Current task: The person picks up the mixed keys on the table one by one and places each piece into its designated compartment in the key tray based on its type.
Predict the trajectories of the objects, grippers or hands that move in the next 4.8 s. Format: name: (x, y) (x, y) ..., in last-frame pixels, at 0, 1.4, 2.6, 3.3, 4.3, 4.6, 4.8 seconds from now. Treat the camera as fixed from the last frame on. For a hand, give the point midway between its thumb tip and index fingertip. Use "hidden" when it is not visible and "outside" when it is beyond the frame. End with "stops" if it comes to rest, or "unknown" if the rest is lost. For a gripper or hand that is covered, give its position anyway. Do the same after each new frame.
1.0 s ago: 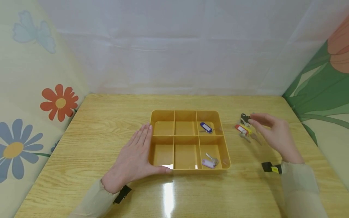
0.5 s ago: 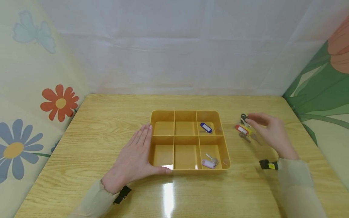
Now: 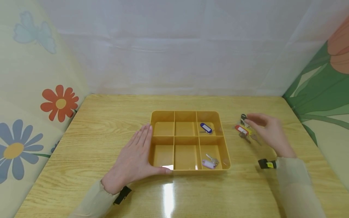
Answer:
right hand: (240, 119) (235, 125) (234, 130) (236, 128) (236, 126) stops

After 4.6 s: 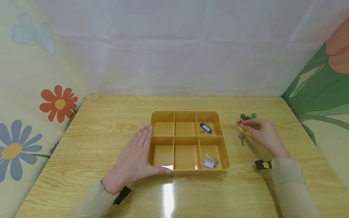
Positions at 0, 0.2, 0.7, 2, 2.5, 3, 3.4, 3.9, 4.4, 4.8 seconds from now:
key with red tag: (242, 127) (242, 127) (241, 126) (240, 122) (240, 119) (238, 117) (238, 113) (238, 111) (235, 109) (229, 109)
right hand: (236, 126) (236, 125) (236, 125) (235, 119) (235, 117) (234, 114) (234, 111) (234, 107) (231, 106) (225, 106)

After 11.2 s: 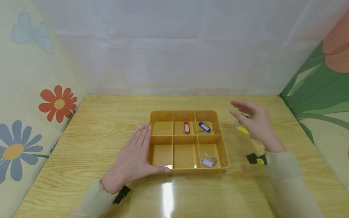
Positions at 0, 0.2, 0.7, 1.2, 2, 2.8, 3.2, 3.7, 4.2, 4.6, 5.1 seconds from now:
right hand: (226, 106) (229, 108) (235, 110) (238, 113) (240, 119) (240, 123) (240, 124) (239, 126) (238, 128) (237, 130) (236, 132)

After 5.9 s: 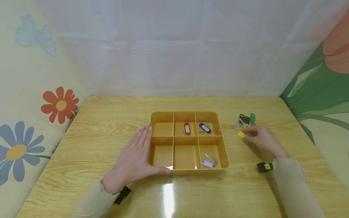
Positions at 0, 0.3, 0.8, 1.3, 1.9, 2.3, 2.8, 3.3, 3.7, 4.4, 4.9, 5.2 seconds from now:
key with yellow tag: (242, 134) (242, 133) (244, 132) (243, 130) (243, 129) (242, 128) (242, 127) (242, 125) (241, 124) (241, 122) stops
right hand: (236, 135) (237, 133) (238, 130) (239, 129) (239, 127) (238, 125) (238, 124) (239, 123) (238, 122) (239, 120) stops

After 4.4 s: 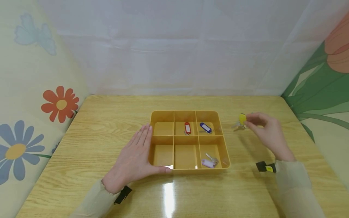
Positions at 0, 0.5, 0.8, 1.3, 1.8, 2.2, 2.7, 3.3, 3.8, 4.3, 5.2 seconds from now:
key with yellow tag: (242, 121) (241, 120) (240, 119) (240, 118) (238, 118) (233, 118) (228, 120) (220, 123) (213, 127) (203, 134) (193, 147)
right hand: (239, 120) (238, 119) (238, 118) (238, 118) (236, 118) (232, 119) (227, 121) (219, 124) (211, 128) (201, 135) (190, 148)

